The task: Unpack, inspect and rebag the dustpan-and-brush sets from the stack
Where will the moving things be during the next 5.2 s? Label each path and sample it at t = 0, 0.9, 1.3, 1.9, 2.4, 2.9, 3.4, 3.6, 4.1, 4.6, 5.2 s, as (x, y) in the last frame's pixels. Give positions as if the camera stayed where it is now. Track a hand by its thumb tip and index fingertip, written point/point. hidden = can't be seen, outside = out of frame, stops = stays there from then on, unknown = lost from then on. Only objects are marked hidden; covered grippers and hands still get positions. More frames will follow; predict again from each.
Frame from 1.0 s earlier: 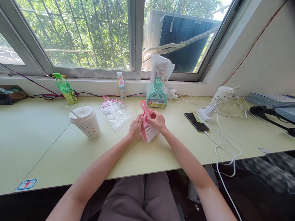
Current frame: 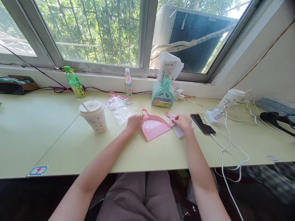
pink dustpan: (154, 126) (163, 140) (164, 135) (164, 133) (162, 131) (155, 124) (150, 116) (149, 115) (149, 116) (147, 116) (146, 113)
pink hand brush: (176, 126) (171, 129) (166, 132) (164, 130) (162, 129) (156, 122) (150, 115) (150, 115) (149, 115) (146, 114) (145, 111)
colorful paper label: (204, 119) (204, 119) hidden hidden hidden hidden (205, 117) (203, 117) (170, 113) (152, 115) (151, 119)
left hand: (143, 116)/(142, 121) (152, 126)/(153, 127) (152, 128)/(157, 125) (145, 123)/(151, 124) (144, 124)/(151, 125) (152, 118)/(154, 117) (145, 112)/(146, 110) (147, 115)/(146, 112) (146, 114)/(147, 111) (145, 114)/(148, 112) (146, 120)/(144, 110)
right hand: (174, 120)/(176, 119) (168, 121)/(169, 122) (162, 125)/(165, 125) (156, 124)/(156, 124) (156, 125)/(157, 125) (156, 113)/(156, 114) (198, 120)/(197, 119) (198, 119)/(195, 117) (179, 111)/(176, 109) (158, 116)/(157, 117) (159, 116)/(158, 110)

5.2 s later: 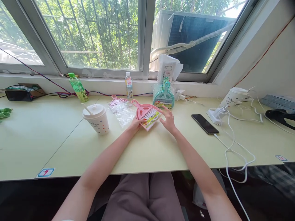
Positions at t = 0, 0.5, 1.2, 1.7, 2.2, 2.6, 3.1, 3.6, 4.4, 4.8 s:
pink dustpan: (147, 115) (148, 113) (157, 114) (152, 117) (149, 115) (152, 111) stops
pink hand brush: (146, 113) (147, 111) (155, 113) (150, 117) (148, 114) (150, 109) stops
colorful paper label: (152, 120) (153, 119) (162, 117) (158, 120) (154, 119) (155, 115) (156, 115) (155, 115) (153, 116) (153, 117)
clear plastic bag: (124, 116) (124, 116) (133, 115) (130, 113) (135, 104) (129, 99) (136, 98) (144, 104) (148, 106) (149, 106)
left hand: (147, 121)/(146, 111) (149, 120)/(147, 109) (136, 119)/(139, 121) (132, 117)/(134, 117) (135, 112)/(139, 111) (134, 107)/(114, 103) (123, 106)/(119, 108) (145, 115)/(146, 110) (146, 115)/(147, 108) (146, 115)/(146, 107)
right hand: (161, 117)/(159, 111) (154, 119)/(156, 116) (162, 117)/(165, 115) (159, 120)/(161, 117) (156, 118)/(159, 116) (157, 116)/(160, 115) (157, 116)/(161, 114) (157, 116)/(160, 114) (155, 117)/(157, 115) (155, 117)/(156, 115)

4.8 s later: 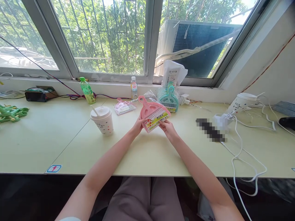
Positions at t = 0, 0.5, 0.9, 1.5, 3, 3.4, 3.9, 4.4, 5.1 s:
pink dustpan: (153, 114) (153, 114) (155, 115) (157, 112) (148, 119) (152, 119) (161, 112) (167, 100) (167, 102)
pink hand brush: (153, 112) (152, 112) (153, 113) (156, 111) (148, 117) (151, 117) (161, 110) (167, 99) (167, 101)
colorful paper label: (157, 120) (157, 119) (158, 120) (160, 118) (149, 122) (153, 123) (161, 119) (166, 106) (167, 109)
clear plastic bag: (153, 109) (153, 110) (154, 112) (156, 115) (149, 120) (152, 120) (161, 114) (167, 101) (167, 103)
left hand: (150, 118)/(150, 110) (150, 119)/(150, 110) (152, 119)/(152, 111) (155, 121)/(159, 118) (141, 115)/(146, 118) (148, 125)/(149, 118) (154, 123)/(151, 115) (158, 109)/(156, 105) (134, 112)/(130, 107)
right hand: (159, 121)/(160, 119) (159, 121)/(160, 118) (160, 121)/(163, 116) (161, 120)/(165, 116) (161, 122)/(159, 121) (161, 120)/(162, 118) (168, 117)/(170, 114) (173, 108)/(177, 104) (175, 109)/(183, 103)

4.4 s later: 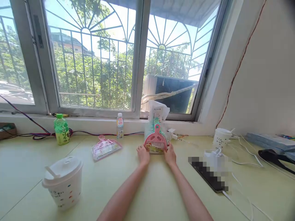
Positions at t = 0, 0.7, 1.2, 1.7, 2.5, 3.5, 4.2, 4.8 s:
colorful paper label: (156, 149) (157, 157) stops
pink dustpan: (106, 149) (107, 148) (126, 180) (142, 162) (136, 162) (147, 160) (149, 158) (141, 177)
pink hand brush: (105, 147) (107, 146) (125, 177) (141, 159) (134, 161) (146, 157) (147, 156) (139, 175)
colorful paper label: (107, 151) (108, 151) (131, 187) (144, 172) (142, 174) (149, 170) (151, 167) (148, 185)
clear plastic bag: (106, 149) (108, 148) (127, 182) (142, 166) (137, 167) (144, 162) (145, 154) (120, 149)
left hand: (147, 149)/(145, 144) (119, 155)/(115, 148) (125, 201)/(131, 196) unknown
right hand: (164, 148)/(167, 142) (166, 150)/(174, 142) (143, 176)/(142, 172) (158, 161)/(158, 157) (146, 169)/(147, 167) (153, 164)/(155, 163) (155, 164)/(157, 162) (152, 173)/(151, 170)

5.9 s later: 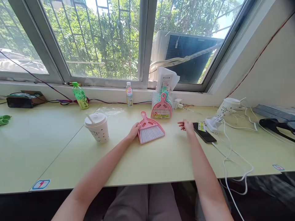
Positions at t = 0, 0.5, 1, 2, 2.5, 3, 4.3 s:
pink dustpan: (150, 130) (152, 135) (141, 124) (143, 135) (163, 148) (161, 146) (159, 142)
pink hand brush: (149, 129) (154, 131) (175, 122) (171, 136) (165, 142) (161, 144) (159, 139)
left hand: (142, 124)/(143, 124) (146, 125)/(149, 122) (131, 120)/(134, 122) (134, 127)/(132, 132) (151, 135)/(149, 136) (148, 135)/(151, 135) (146, 132)/(151, 127)
right hand: (185, 115)/(178, 123) (152, 125)/(155, 126) (174, 114)/(173, 120) (169, 130)/(173, 132) (160, 135)/(162, 134) (156, 137)/(157, 137) (153, 135)/(155, 134)

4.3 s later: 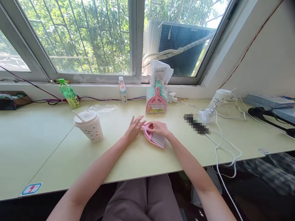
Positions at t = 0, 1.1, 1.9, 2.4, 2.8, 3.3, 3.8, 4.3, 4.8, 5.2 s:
pink dustpan: (154, 136) (144, 121) (141, 122) (138, 117) (146, 117) (146, 118) (150, 118) (146, 121) (142, 122) (144, 114)
pink hand brush: (154, 134) (144, 120) (141, 120) (137, 115) (144, 115) (144, 116) (147, 117) (143, 120) (140, 120) (143, 112)
colorful paper label: hidden (178, 114) (144, 126) (143, 122) (149, 121) (151, 121) (155, 121) (151, 122) (145, 124) (146, 120)
clear plastic bag: (104, 109) (104, 109) (104, 109) (104, 109) (104, 109) (113, 108) (127, 117) (127, 113) (128, 113) (132, 102)
left hand: (140, 127)/(146, 122) (139, 121)/(139, 117) (140, 124)/(140, 118) (139, 123)/(136, 115) (130, 117)/(130, 113) (122, 116)/(124, 115) (130, 123)/(127, 121) (122, 118)/(122, 119) (127, 117)/(127, 116) (117, 109)/(118, 107)
right hand: (148, 130)/(150, 129) (181, 116)/(179, 116) (153, 123)/(149, 124) (151, 118)/(148, 117) (151, 121)/(153, 119) (151, 120)/(152, 118) (155, 121)/(156, 118) (153, 122)/(153, 120) (148, 124)/(148, 121) (149, 121)/(151, 119)

